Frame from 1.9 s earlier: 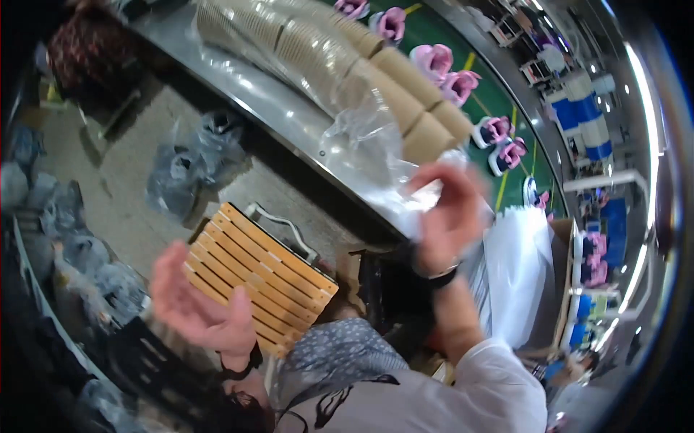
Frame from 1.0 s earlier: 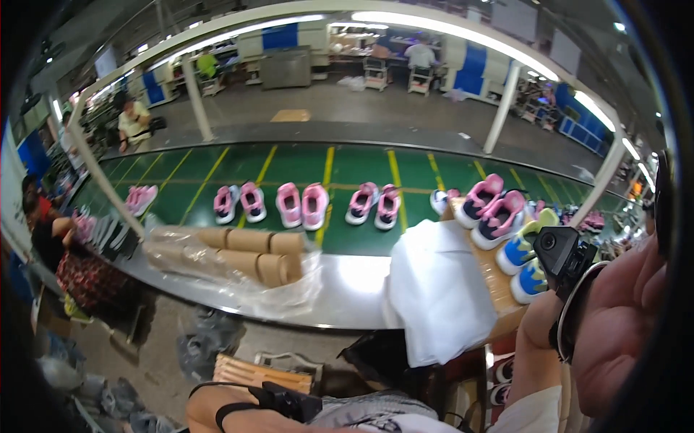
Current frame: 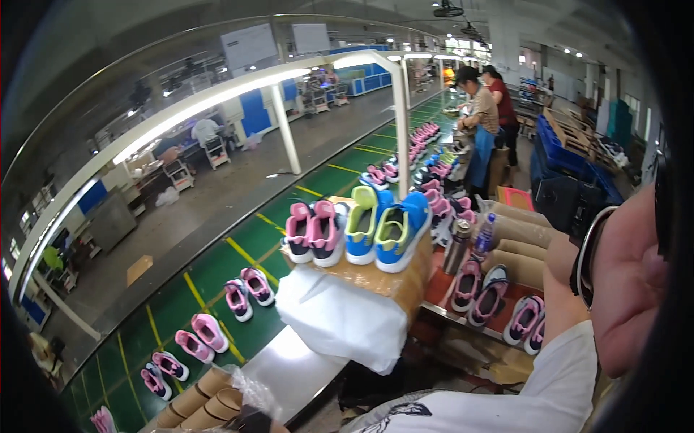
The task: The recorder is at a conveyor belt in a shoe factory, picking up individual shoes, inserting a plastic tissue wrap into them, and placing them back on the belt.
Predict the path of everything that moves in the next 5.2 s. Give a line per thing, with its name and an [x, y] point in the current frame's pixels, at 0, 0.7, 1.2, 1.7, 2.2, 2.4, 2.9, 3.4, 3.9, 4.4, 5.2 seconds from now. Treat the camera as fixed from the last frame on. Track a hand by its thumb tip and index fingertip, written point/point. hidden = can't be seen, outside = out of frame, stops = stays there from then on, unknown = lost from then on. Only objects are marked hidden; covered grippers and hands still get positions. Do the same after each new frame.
pair of navy, white and pink sneakers: [164, 373] [164, 373] [164, 373] [164, 373] [164, 373] [173, 372] [162, 387] [140, 376] [152, 384] stops
pair of pink sneakers: [202, 339] [202, 339] [202, 339] [202, 339] [202, 339] [206, 332] [185, 357] [175, 362] stops
pair of navy, white and pink sneakers: [248, 293] [248, 293] [248, 293] [248, 293] [248, 293] [248, 293] [248, 293] [270, 283] [186, 326] [193, 326] [193, 326]
brown cardboard shoe insert: hidden hidden hidden hidden hidden hidden hidden hidden hidden [219, 396] [241, 375]
right hand: [634, 220]/[640, 163] [634, 200]/[640, 168] [327, 343]/[316, 336] [232, 341]/[227, 335] [232, 356]/[215, 343] [227, 356]/[219, 345] [197, 382]/[198, 376] [274, 295]/[284, 277] [204, 341]/[202, 333] [222, 402]/[225, 402] [267, 357]/[265, 348]

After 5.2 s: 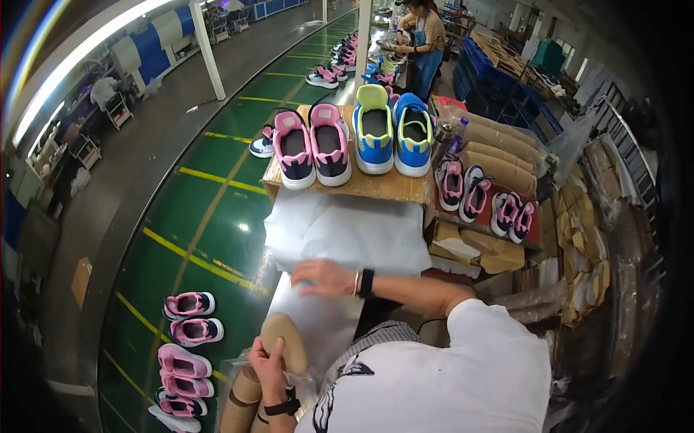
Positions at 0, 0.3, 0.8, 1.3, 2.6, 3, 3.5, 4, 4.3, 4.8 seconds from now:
pair of navy, white and pink sneakers: [193, 318] [193, 318] [193, 318] [193, 318] [193, 318] [193, 318] [193, 318] [193, 318] [193, 318] [191, 285]
brown cardboard shoe insert: [284, 342] [312, 339] [318, 330] [291, 289] hidden hidden hidden hidden [210, 339] [218, 296]
white tissue sheet: [347, 233] [344, 240] [340, 247] [339, 238] [303, 261] [289, 266] [252, 245] [251, 305] [210, 337] [224, 293]
left hand: [286, 344]/[279, 339] [310, 335]/[307, 336] [322, 334]/[313, 326] [295, 291]/[286, 286] [296, 281]/[292, 269] [324, 308]/[315, 283] [240, 274]/[239, 253] [261, 315]/[232, 296] [199, 346]/[194, 336] [193, 301]/[184, 300]
right hand: [304, 307]/[296, 297] [328, 259]/[319, 248] [326, 237]/[325, 237] [321, 266]/[320, 260] [274, 282]/[249, 243] [271, 260]/[232, 217] [269, 286]/[296, 208] [229, 308]/[224, 273] [231, 350]/[209, 320] [226, 296]/[213, 276]

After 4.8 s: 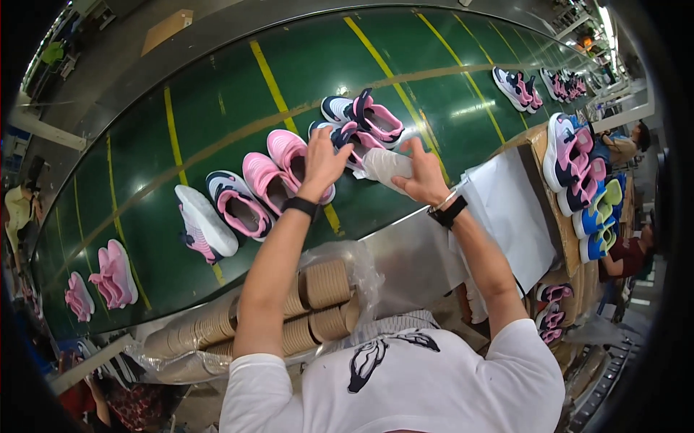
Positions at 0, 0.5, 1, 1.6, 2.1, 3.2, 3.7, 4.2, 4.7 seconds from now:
pair of navy, white and pink sneakers: [356, 128] [353, 129] [357, 124] [380, 146] stops
brown cardboard shoe insert: [387, 168] [356, 151] hidden hidden hidden hidden hidden hidden hidden
white tissue sheet: [385, 167] [356, 151] hidden hidden hidden hidden hidden hidden hidden
left hand: [346, 145]/[331, 133] [343, 144]/[340, 134] [345, 137]/[346, 128] [392, 289]/[397, 276] [419, 347]/[415, 337] [440, 358]/[431, 347] [431, 352]/[423, 352] [401, 335]/[411, 318] [390, 333]/[387, 328]
right hand: [395, 177]/[404, 147] [360, 167]/[357, 136] [359, 175]/[358, 153] [389, 264]/[386, 256] [417, 333]/[409, 326] [394, 309]/[394, 304] [407, 328]/[404, 315] [393, 332]/[391, 322] [399, 341]/[396, 333]

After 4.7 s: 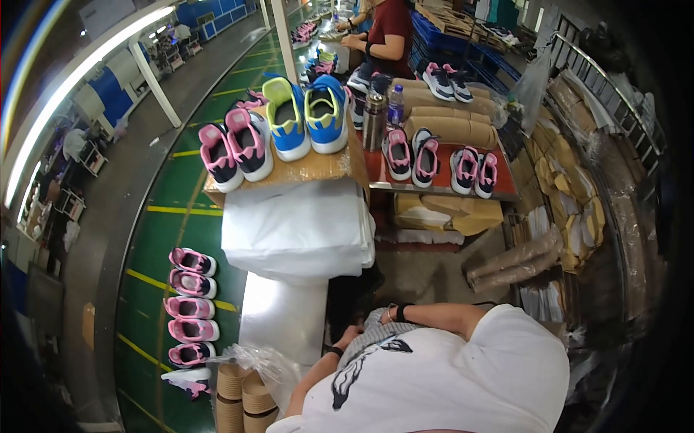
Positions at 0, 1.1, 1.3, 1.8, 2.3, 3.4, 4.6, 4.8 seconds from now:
orange rubber finger cot: hidden hidden [319, 279] [306, 300] [291, 326] [224, 368] [215, 377] [210, 382]
left hand: [368, 336]/[366, 335] [323, 279]/[327, 277] [317, 281]/[322, 278] [303, 308]/[307, 301] [290, 335]/[288, 328] [217, 371]/[221, 372] [208, 388]/[214, 387] [205, 392]/[209, 393]
right hand: [375, 335]/[371, 332] [326, 273]/[327, 276] [323, 271]/[325, 276] [313, 294]/[306, 288] [295, 327]/[290, 322] [230, 362]/[221, 360] [226, 368]/[212, 372] [211, 373]/[210, 370]

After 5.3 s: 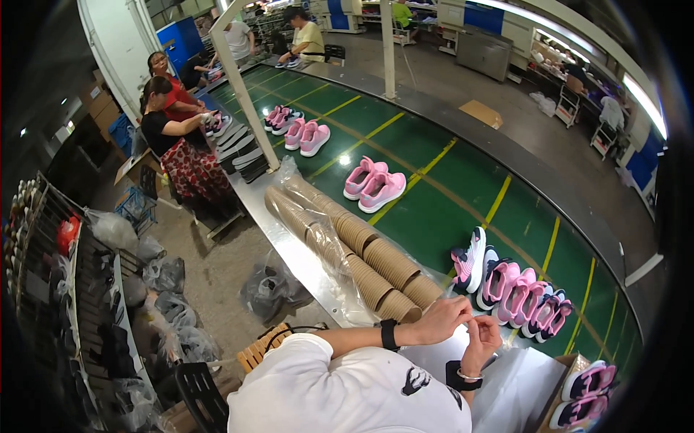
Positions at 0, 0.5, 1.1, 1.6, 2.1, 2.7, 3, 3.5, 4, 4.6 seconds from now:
orange rubber finger cot: hidden hidden [475, 320] [483, 308] [511, 303] [516, 300] [518, 299] [520, 299] [508, 296] [502, 286]
left hand: [470, 317]/[464, 314] [466, 324]/[464, 322] [469, 332]/[470, 324] [471, 335]/[485, 328] [496, 315]/[501, 308] [502, 312]/[513, 304] [508, 304]/[514, 302] [501, 309]/[515, 308] [493, 306]/[505, 310] [490, 307]/[501, 302]
right hand: [472, 319]/[476, 320] [465, 330]/[472, 327] [473, 334]/[484, 333] [479, 322]/[496, 317] [503, 310]/[522, 308] [514, 310]/[524, 296] [511, 310]/[510, 284] [513, 316]/[518, 289] [508, 305]/[515, 291] [494, 301]/[516, 309]

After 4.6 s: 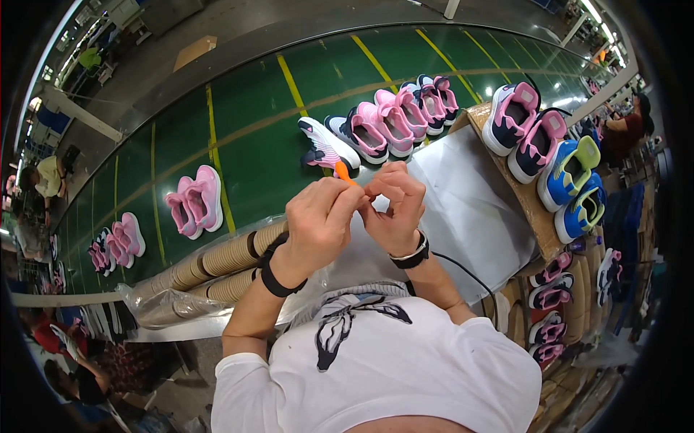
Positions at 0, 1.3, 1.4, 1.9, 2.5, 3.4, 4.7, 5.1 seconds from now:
pair of navy, white and pink sneakers: [343, 142] [343, 142] [343, 142] [343, 142] [343, 142] [343, 142] [223, 186] [221, 177]
pair of pink sneakers: [395, 121] [395, 121] [395, 121] [395, 121] [395, 121] [422, 107] [278, 176] [279, 178]
orange rubber finger cot: [344, 173] [383, 172] [386, 170] [379, 181] [384, 184] [401, 110] hidden hidden
left hand: [359, 199]/[360, 187] [386, 206]/[391, 193] [389, 204]/[390, 187] [405, 188]/[415, 191] [400, 190]/[415, 194] [402, 174]/[391, 178] [218, 205]/[208, 202] [282, 178]/[277, 162]
right hand: [355, 188]/[382, 176] [383, 177]/[403, 150] [386, 173]/[409, 151] [399, 173]/[430, 146] [396, 172]/[420, 149] [402, 108]/[411, 97] [423, 75]/[427, 72] [463, 112]/[470, 108]

